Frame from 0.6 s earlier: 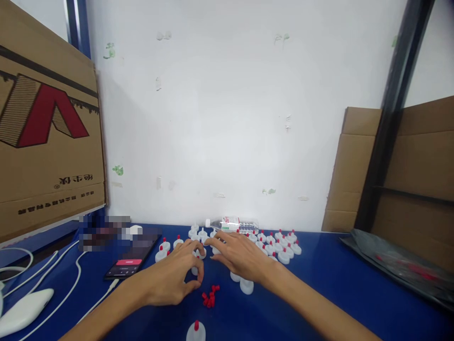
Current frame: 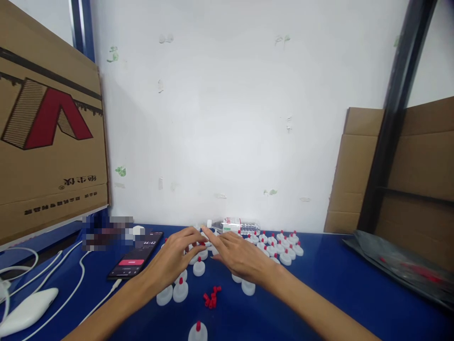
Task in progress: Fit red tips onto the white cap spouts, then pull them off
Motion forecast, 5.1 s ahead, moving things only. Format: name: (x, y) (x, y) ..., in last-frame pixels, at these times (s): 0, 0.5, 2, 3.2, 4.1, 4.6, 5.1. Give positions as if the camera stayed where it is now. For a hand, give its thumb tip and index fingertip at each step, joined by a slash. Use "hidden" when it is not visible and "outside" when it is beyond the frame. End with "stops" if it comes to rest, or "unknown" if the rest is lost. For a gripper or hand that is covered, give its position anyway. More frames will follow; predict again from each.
white spout cap: (203, 252) (202, 252) hidden (208, 264) stops
white spout cap: hidden hidden hidden hidden (215, 246) (213, 244) (203, 250)
left hand: (203, 245)/(208, 246) (203, 244)/(206, 252) (204, 251)/(213, 254) (200, 292)/(206, 297) (201, 240)/(208, 241) (203, 240)/(209, 245) (203, 254)/(213, 266)
right hand: (213, 255)/(204, 229) (220, 247)/(198, 231) (231, 232)/(219, 228) (221, 244)/(220, 238) (207, 255)/(207, 245) (213, 245)/(201, 240) (208, 249)/(193, 240)

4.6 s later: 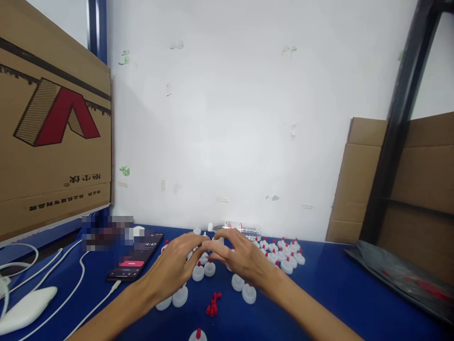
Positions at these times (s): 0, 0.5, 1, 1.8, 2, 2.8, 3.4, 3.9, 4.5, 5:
white spout cap: (217, 248) (207, 254) (196, 262) (207, 254) (215, 247) (232, 234) (229, 239) (226, 246) stops
white spout cap: hidden hidden hidden hidden hidden (216, 247) (197, 242) (192, 240) (202, 248) (202, 249)
left hand: (206, 244)/(212, 250) (206, 259)/(215, 271) (208, 253)/(214, 246) (209, 245)/(215, 254) (206, 248)/(215, 252) (225, 240)/(226, 231) (202, 228)/(190, 242) (197, 224)/(197, 243) (214, 249)/(206, 257) (212, 252)/(209, 252)
right hand: (216, 250)/(205, 244) (212, 253)/(199, 244) (203, 267)/(196, 235) (215, 258)/(198, 223) (225, 240)/(220, 207) (224, 230)/(225, 223) (230, 264)/(227, 262) (229, 291)/(229, 299) (213, 234)/(214, 236) (210, 240)/(211, 243)

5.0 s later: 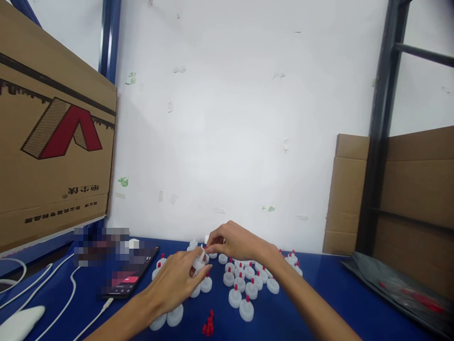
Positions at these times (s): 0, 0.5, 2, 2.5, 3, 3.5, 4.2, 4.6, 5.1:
white spout cap: (199, 262) (201, 265) (200, 255) (198, 254) (197, 252) (198, 252) (195, 249) (196, 247) (215, 269)
small red tip: (205, 247) hidden (204, 244) (203, 240) (202, 238) (198, 239) (200, 238) (200, 237) hidden
left hand: (209, 265)/(206, 266) (209, 270)/(209, 264) (211, 257)/(211, 248) (211, 252)/(210, 245) (212, 254)/(213, 251) (214, 254)/(212, 254) (202, 238)/(203, 249) (201, 241)/(203, 241) (201, 263)/(201, 270)
right hand: (207, 252)/(208, 255) (210, 259)/(209, 261) (208, 245)/(208, 250) (201, 245)/(204, 246) (199, 246)/(200, 244) (198, 245)/(198, 244) (192, 248)/(193, 246) (202, 244)/(200, 243) (214, 260)/(214, 253)

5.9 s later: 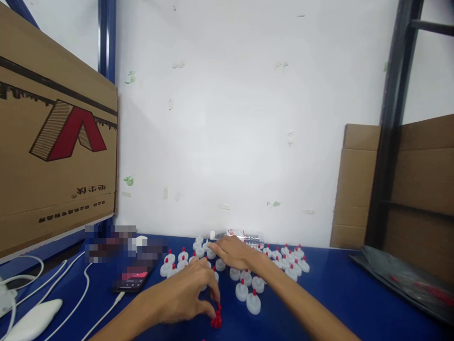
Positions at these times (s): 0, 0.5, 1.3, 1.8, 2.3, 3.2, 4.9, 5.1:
white spout cap: (211, 253) (234, 247) (270, 237) (275, 244) (280, 250) (239, 266) hidden (243, 280)
left hand: (215, 320)/(220, 307) (212, 307)/(218, 309) (206, 252)/(212, 244) unknown
right hand: (210, 245)/(219, 262) (210, 242)/(214, 254) (275, 249)/(263, 241) unknown

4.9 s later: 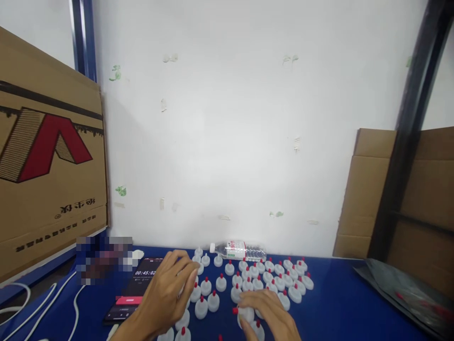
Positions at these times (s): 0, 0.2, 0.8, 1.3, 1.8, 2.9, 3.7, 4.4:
white spout cap: hidden (247, 316) (214, 267) (212, 271) stops
white spout cap: (199, 269) (199, 269) (199, 269) (207, 259) (255, 298) (247, 318) (245, 316) (242, 315)
small red tip: hidden (237, 315) (215, 259) (213, 264) stops
small red tip: hidden hidden hidden hidden hidden hidden (233, 316) (231, 306)
left hand: (191, 275)/(204, 271) (191, 265)/(195, 273) (199, 255)/(197, 257) (213, 253)/(211, 256) (222, 302)/(231, 307) (220, 310)/(229, 313) (229, 315)/(233, 325) (228, 307)/(233, 311)

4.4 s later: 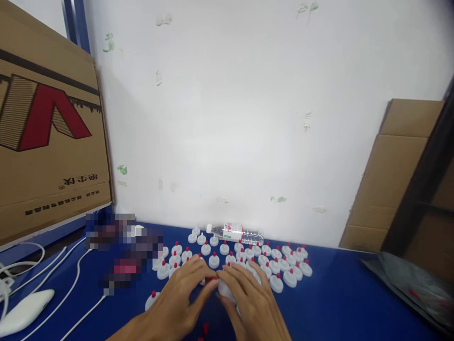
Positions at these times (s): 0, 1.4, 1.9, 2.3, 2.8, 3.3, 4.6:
white spout cap: (226, 289) (216, 296) stops
white spout cap: (192, 238) (229, 277) (235, 278) (233, 288) (231, 287) (231, 284) (233, 293)
small red tip: hidden hidden hidden (208, 332) (214, 286) (217, 281) hidden
left hand: (212, 280)/(218, 285) (225, 259)/(222, 269) (201, 323)/(218, 324) (199, 337)/(216, 334) (208, 296)/(215, 296) (217, 281)/(221, 286) (196, 300)/(199, 300)
right hand: (228, 291)/(218, 274) (229, 290)/(228, 264) (238, 279)/(228, 270) (237, 283)/(224, 275) (237, 289)/(222, 273) (234, 289)/(225, 274) (216, 310)/(219, 295)

